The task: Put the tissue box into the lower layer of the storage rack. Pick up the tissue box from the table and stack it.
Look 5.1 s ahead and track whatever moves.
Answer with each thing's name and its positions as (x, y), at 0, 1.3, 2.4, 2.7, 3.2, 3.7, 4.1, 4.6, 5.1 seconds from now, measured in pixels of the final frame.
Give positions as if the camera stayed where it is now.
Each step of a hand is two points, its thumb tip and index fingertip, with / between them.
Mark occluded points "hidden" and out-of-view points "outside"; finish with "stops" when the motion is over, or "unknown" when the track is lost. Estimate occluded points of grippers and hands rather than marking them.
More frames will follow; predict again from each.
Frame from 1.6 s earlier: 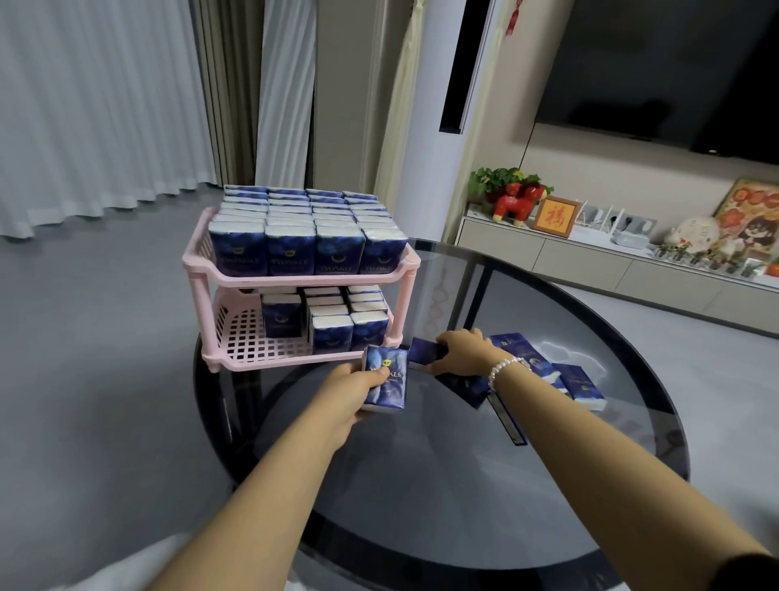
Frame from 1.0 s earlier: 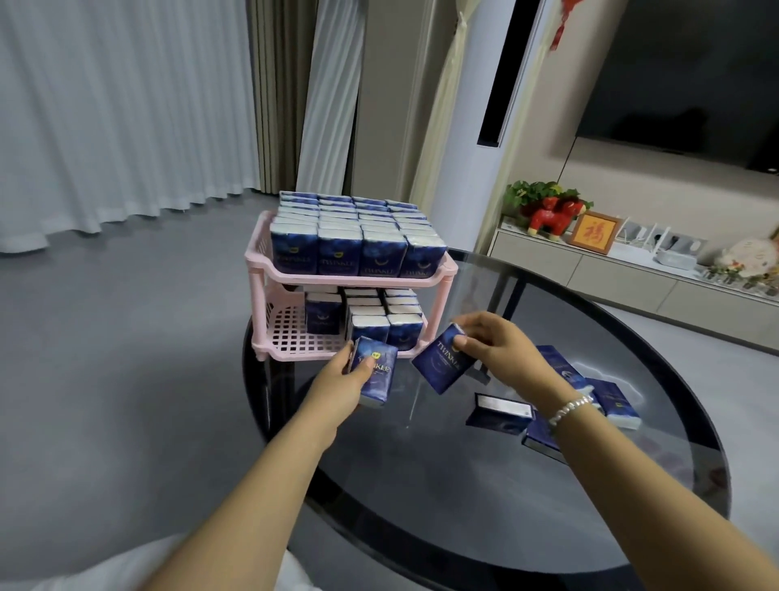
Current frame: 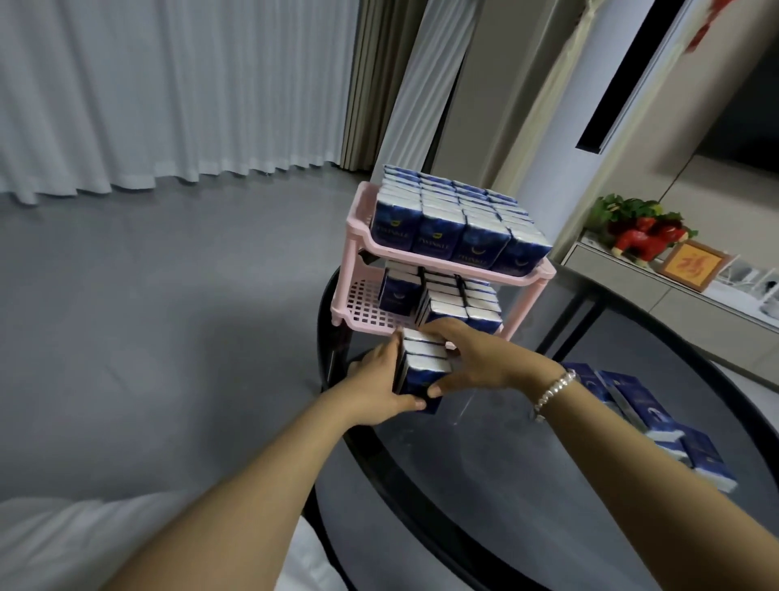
small stack of blue tissue packs: (422, 346) (409, 289) stops
blue tissue pack: (422, 378) (412, 309) stops
blue tissue pack: hidden hidden (605, 412) (603, 414) (603, 403) (598, 399) (606, 400) (563, 388) (557, 383)
blue tissue pack: hidden hidden (649, 455) (655, 464) (671, 479) (667, 421) (630, 412) (577, 364) (571, 358)
blue tissue pack: (585, 379) (585, 379) (585, 379) (585, 379) (585, 379) (585, 379) (585, 379) (582, 377) (567, 391)
left hand: (429, 403)/(404, 322) (404, 323)/(390, 296) (568, 403)/(548, 372) (570, 424)/(555, 377) (569, 395)/(557, 378) (554, 376)/(565, 366) (587, 399)/(576, 388) (528, 361)/(540, 358) (527, 356)/(542, 352)
right hand: (427, 390)/(415, 326) (407, 311)/(410, 265) (594, 429)/(602, 410) (601, 432)/(591, 412) (605, 468)/(623, 450) (609, 420)/(615, 392) (587, 397)/(592, 353) (588, 376)/(591, 377) (565, 397)/(579, 371)

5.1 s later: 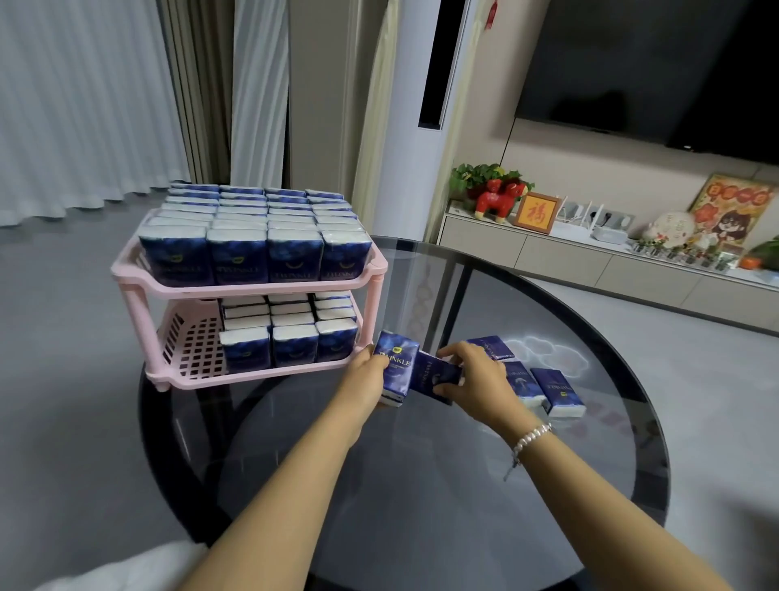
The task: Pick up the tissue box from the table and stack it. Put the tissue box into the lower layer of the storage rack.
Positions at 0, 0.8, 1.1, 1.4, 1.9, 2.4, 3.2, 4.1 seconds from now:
blue tissue pack: (391, 394) (410, 409) (419, 410) (417, 407) (401, 393) (387, 413) (362, 393) (251, 373)
blue tissue pack: (394, 364) (413, 400) (423, 402) (421, 398) (405, 384) (392, 402) (371, 408) (260, 380)
blue tissue pack: (435, 377) (428, 380) (429, 375) (427, 371) (409, 362) (402, 381) (380, 420) (269, 387)
blue tissue pack: (513, 371) (513, 371) (513, 371) (484, 390) (455, 397) (443, 407) (390, 449) (285, 414)
left hand: (384, 357)/(398, 347) (418, 347)/(428, 363) (431, 366)/(418, 349) (425, 364)/(419, 347) (412, 352)/(397, 337) (403, 368)/(397, 345) (398, 466)/(397, 376) (286, 435)/(262, 357)
right hand: (435, 382)/(442, 352) (436, 344)/(439, 327) (449, 340)/(439, 333) (488, 383)/(490, 368) (458, 402)/(461, 385) (458, 389)/(447, 361) (400, 453)/(395, 383) (281, 423)/(273, 342)

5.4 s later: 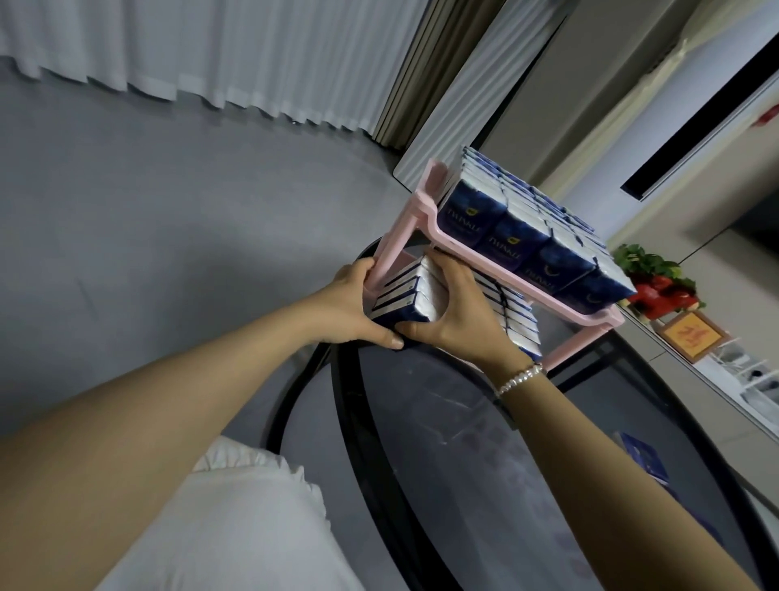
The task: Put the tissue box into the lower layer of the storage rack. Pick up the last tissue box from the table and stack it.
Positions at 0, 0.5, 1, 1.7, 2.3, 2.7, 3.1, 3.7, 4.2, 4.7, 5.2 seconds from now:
blue tissue pack: (405, 273) (416, 258) hidden hidden hidden hidden hidden hidden (419, 252) (419, 252) hidden
blue tissue pack: (403, 285) (411, 269) (408, 264) hidden hidden hidden hidden hidden (419, 258) (419, 258) hidden
blue tissue pack: (400, 296) (405, 281) (407, 274) (414, 257) (412, 252) (414, 251) (417, 250) (419, 256) stops
blue tissue pack: (402, 313) (402, 301) (409, 293) (403, 282) (402, 278) (403, 279) (406, 280) stops
left hand: (400, 342)/(376, 256) (392, 308)/(380, 270) (393, 295)/(375, 272) (392, 292)/(373, 270) (392, 290)/(372, 270) (392, 288)/(370, 270) (395, 291)/(374, 269) (409, 300)/(380, 265) (452, 331)/(424, 280) (620, 437)/(607, 411) (683, 485)/(664, 446)
right hand: (397, 328)/(425, 247) (392, 310)/(431, 247) (400, 302)/(419, 241) (402, 285)/(417, 245) (392, 285)/(401, 241) (399, 268)/(399, 247) (412, 266)/(415, 251) (433, 279)/(439, 257) (484, 325)/(480, 304) (669, 480)/(650, 459) (715, 538)/(739, 533)

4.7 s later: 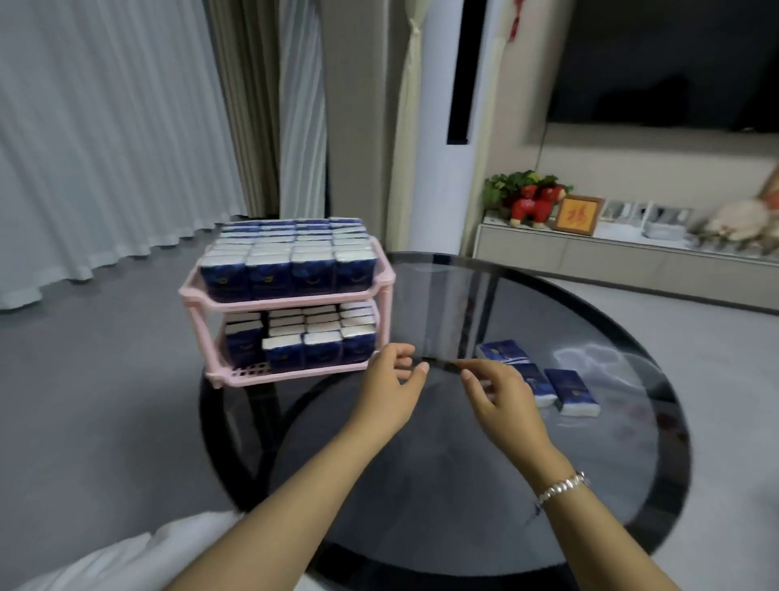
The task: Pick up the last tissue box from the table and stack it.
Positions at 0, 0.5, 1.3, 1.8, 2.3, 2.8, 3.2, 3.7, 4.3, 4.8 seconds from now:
blue tissue pack: (503, 353) (504, 353) (414, 389) (382, 403) (384, 387) (378, 408) (389, 398) (403, 431) (404, 451) (385, 401)
blue tissue pack: (572, 391) (565, 382) (469, 403) (441, 421) (444, 398) (419, 414) (405, 405) (404, 413) (407, 434) (381, 432)
blue tissue pack: (534, 383) (534, 383) (444, 420) (402, 457) (402, 457) (402, 457) (402, 457) (402, 457) (395, 469) (373, 396)
left hand: (422, 362)/(413, 347) (519, 358)/(504, 336) (437, 410)/(416, 379) (382, 415)/(366, 407) (369, 379)/(357, 359) (386, 364)/(390, 359) (411, 397)/(413, 364) (402, 388)/(397, 380) (398, 412)/(390, 446) (374, 439)/(362, 374)
right hand: (463, 370)/(454, 362) (560, 379)/(581, 363) (455, 407)/(476, 367) (440, 427)/(459, 409) (449, 402)/(466, 385) (411, 384)/(412, 375) (408, 375)/(413, 376) (419, 395)/(420, 402) (422, 425)/(422, 461) (389, 435)/(398, 389)

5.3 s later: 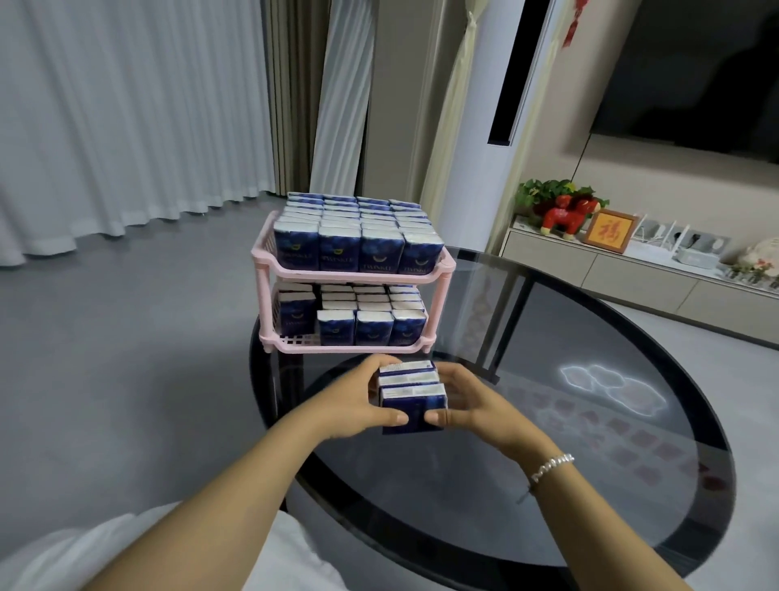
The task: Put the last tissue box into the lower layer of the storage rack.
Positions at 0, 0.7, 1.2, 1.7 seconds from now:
blue tissue pack: (409, 379) (293, 323) (289, 305) (299, 306)
blue tissue pack: (413, 407) (302, 341) (298, 321) (306, 322)
blue tissue pack: (407, 368) (283, 313) (279, 296) (291, 297)
left hand: (405, 417)/(403, 364) (292, 360)/(260, 329) (287, 335)/(266, 311) (290, 332)/(272, 327)
right hand: (420, 418)/(422, 369) (299, 345)/(304, 292) (293, 323)/(288, 278) (292, 328)/(294, 284)

